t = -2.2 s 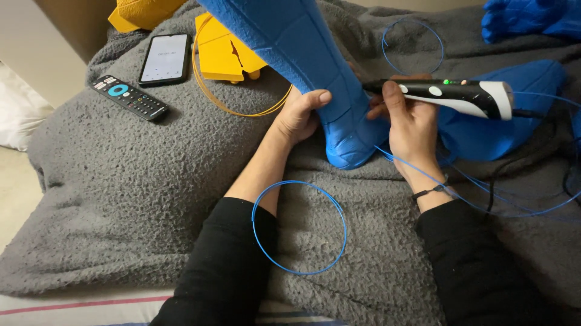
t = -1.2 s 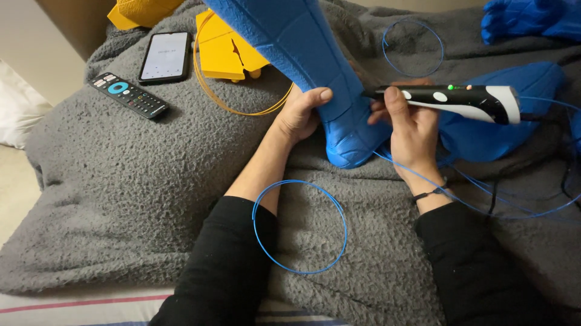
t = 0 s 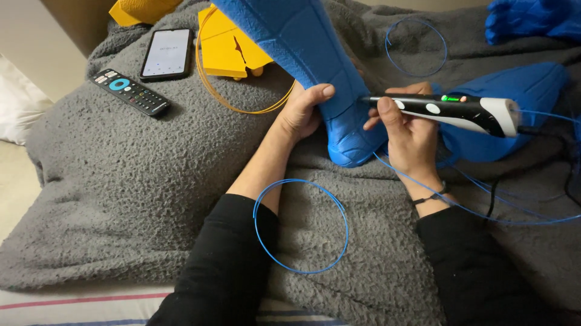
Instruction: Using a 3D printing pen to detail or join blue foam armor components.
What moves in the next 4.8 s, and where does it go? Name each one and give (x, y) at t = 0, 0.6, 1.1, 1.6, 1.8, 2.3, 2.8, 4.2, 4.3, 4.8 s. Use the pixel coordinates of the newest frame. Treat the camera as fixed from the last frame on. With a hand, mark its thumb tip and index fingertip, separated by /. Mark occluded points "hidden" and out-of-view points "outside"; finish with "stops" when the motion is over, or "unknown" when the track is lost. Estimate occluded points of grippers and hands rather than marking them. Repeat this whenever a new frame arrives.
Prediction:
blue armor leg with foot: (307, 51) (308, 50) (308, 47) (312, 44) (328, 46) (345, 47) (344, 47) (333, 44) (334, 44) (322, 44)
black and white 3D printing pen: (445, 110) (438, 115) (432, 126) (431, 132) (446, 132) (474, 114) (470, 120) (464, 118) (468, 114) (463, 104)
left hand: (329, 91)/(347, 64) (333, 90)/(347, 66) (337, 85)/(340, 58) (347, 78)/(340, 53) (362, 79)/(350, 52) (380, 86)/(362, 50) (378, 83)/(361, 50) (372, 78)/(355, 49) (371, 77)/(356, 50) (364, 73)/(349, 54)
right hand: (383, 102)/(393, 96) (376, 105)/(389, 101) (371, 111)/(388, 104) (371, 114)/(389, 105) (381, 115)/(401, 111) (403, 102)/(419, 105) (398, 105)/(417, 107) (393, 105)/(410, 105) (399, 101)/(413, 103) (409, 91)/(410, 90)

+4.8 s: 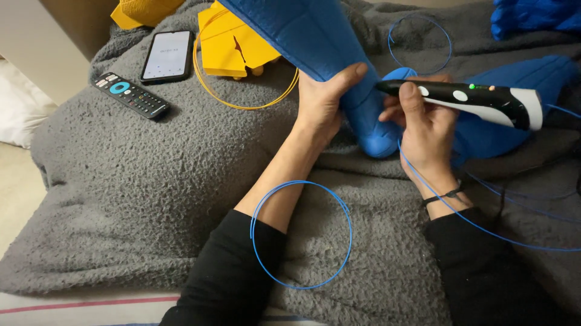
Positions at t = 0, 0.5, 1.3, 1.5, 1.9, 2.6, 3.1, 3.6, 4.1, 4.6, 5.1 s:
blue armor leg with foot: (320, 40) (333, 40) (336, 40) (336, 40) (338, 41) (341, 42) (341, 42) (340, 42) (327, 38) (314, 29) (304, 18)
black and white 3D printing pen: (465, 98) (468, 104) (453, 126) (452, 125) (465, 115) (453, 126) (464, 120) (475, 104) (476, 96) (470, 99) (473, 101)
left hand: (363, 68)/(347, 50) (369, 72)/(355, 41) (377, 74)/(357, 40) (378, 74)/(359, 42) (378, 75)/(359, 41) (381, 77)/(356, 40) (380, 75)/(355, 38) (379, 77)/(359, 42) (370, 71)/(351, 44) (364, 61)/(343, 37) (344, 65)/(333, 35)
right hand: (409, 85)/(410, 85) (396, 94)/(415, 96) (383, 112)/(405, 106) (382, 113)/(405, 107) (392, 105)/(410, 104) (383, 113)/(407, 107) (392, 106)/(413, 104) (401, 96)/(419, 101) (411, 88)/(416, 93) (413, 82)/(419, 80) (413, 84)/(418, 83)

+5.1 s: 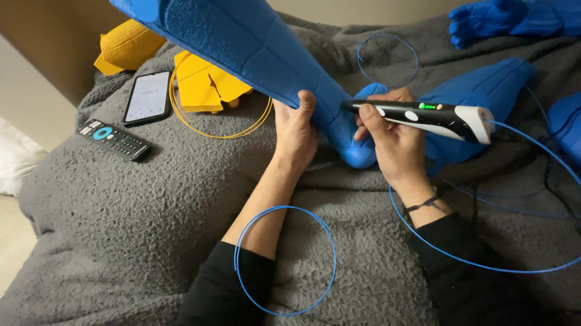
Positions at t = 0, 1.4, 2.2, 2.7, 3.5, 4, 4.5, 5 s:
blue armor leg with foot: (263, 59) (274, 60) (282, 62) (279, 62) (277, 64) (277, 64) (284, 51) (291, 52)
black and white 3D printing pen: (421, 117) (425, 120) (433, 117) (426, 123) (416, 141) (424, 130) (426, 101) (424, 100)
left hand: (302, 97)/(294, 69) (306, 96)/(297, 68) (316, 101)/(302, 65) (315, 100)/(304, 67) (313, 99)/(299, 65) (311, 99)/(300, 66) (313, 84)/(295, 66) (310, 93)/(299, 64)
right hand: (366, 107)/(373, 105) (362, 115)/(376, 110) (373, 105)/(387, 104) (363, 117)/(378, 115) (353, 127)/(370, 123) (360, 120)/(377, 116) (367, 95)/(379, 95) (365, 92)/(379, 92)

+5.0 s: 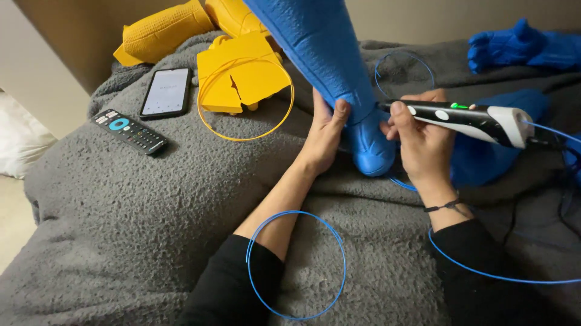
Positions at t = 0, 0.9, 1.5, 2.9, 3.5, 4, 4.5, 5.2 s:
blue armor leg with foot: (324, 59) (309, 50) (304, 46) (312, 55) (310, 55) stops
black and white 3D printing pen: (456, 119) (437, 132) (434, 135) (448, 128) (446, 134) (443, 137) (450, 130) (444, 137)
right hand: (396, 106)/(409, 107) (378, 122)/(390, 120) (376, 124)/(389, 124) (392, 115)/(405, 114) (387, 121)/(399, 123) (382, 125)/(395, 124) (392, 117)/(405, 117) (384, 125)/(396, 121)

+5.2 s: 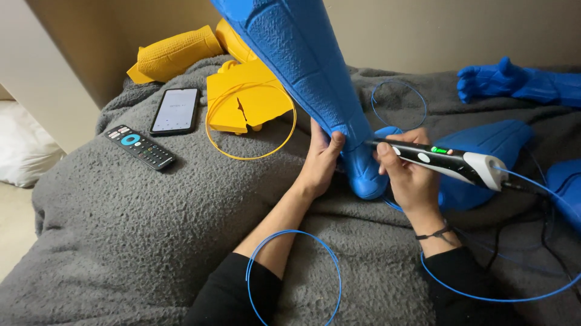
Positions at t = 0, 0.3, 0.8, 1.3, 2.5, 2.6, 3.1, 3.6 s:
blue armor leg with foot: (310, 77) (310, 77) (310, 76) (312, 79) (279, 136) (274, 141) (288, 181) (288, 181)
black and white 3D printing pen: (437, 160) (433, 164) (434, 163) (440, 159) (430, 190) (429, 191) (422, 186) (420, 197)
left hand: (338, 132)/(329, 102) (338, 133)/(331, 103) (339, 133)/(329, 102) (340, 134)/(331, 105) (334, 186)/(324, 180) (330, 192)/(325, 188) (360, 284)/(326, 244) unknown
right hand: (381, 147)/(393, 144) (376, 151)/(387, 147) (379, 150)/(390, 147) (385, 145)/(397, 146) (382, 178)/(388, 172) (380, 179)/(387, 174) (376, 181)/(382, 175) (373, 188)/(378, 183)

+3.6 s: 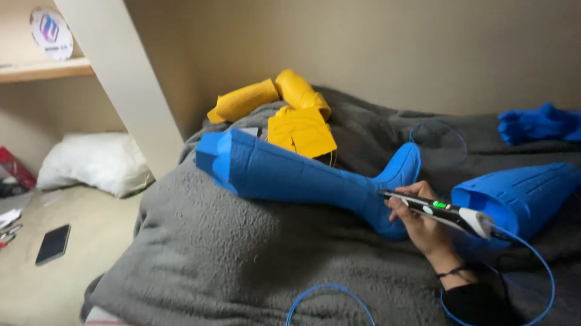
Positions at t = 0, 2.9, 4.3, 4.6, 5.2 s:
blue armor leg with foot: (304, 181) (304, 181) (326, 127) (334, 123) (342, 122)
black and white 3D printing pen: (438, 212) (432, 234) (462, 216) (463, 213) (476, 216)
right hand: (393, 202)/(399, 197) (386, 217)/(391, 210) (414, 192)/(419, 191) (411, 193)/(419, 192) (421, 190)/(431, 190)

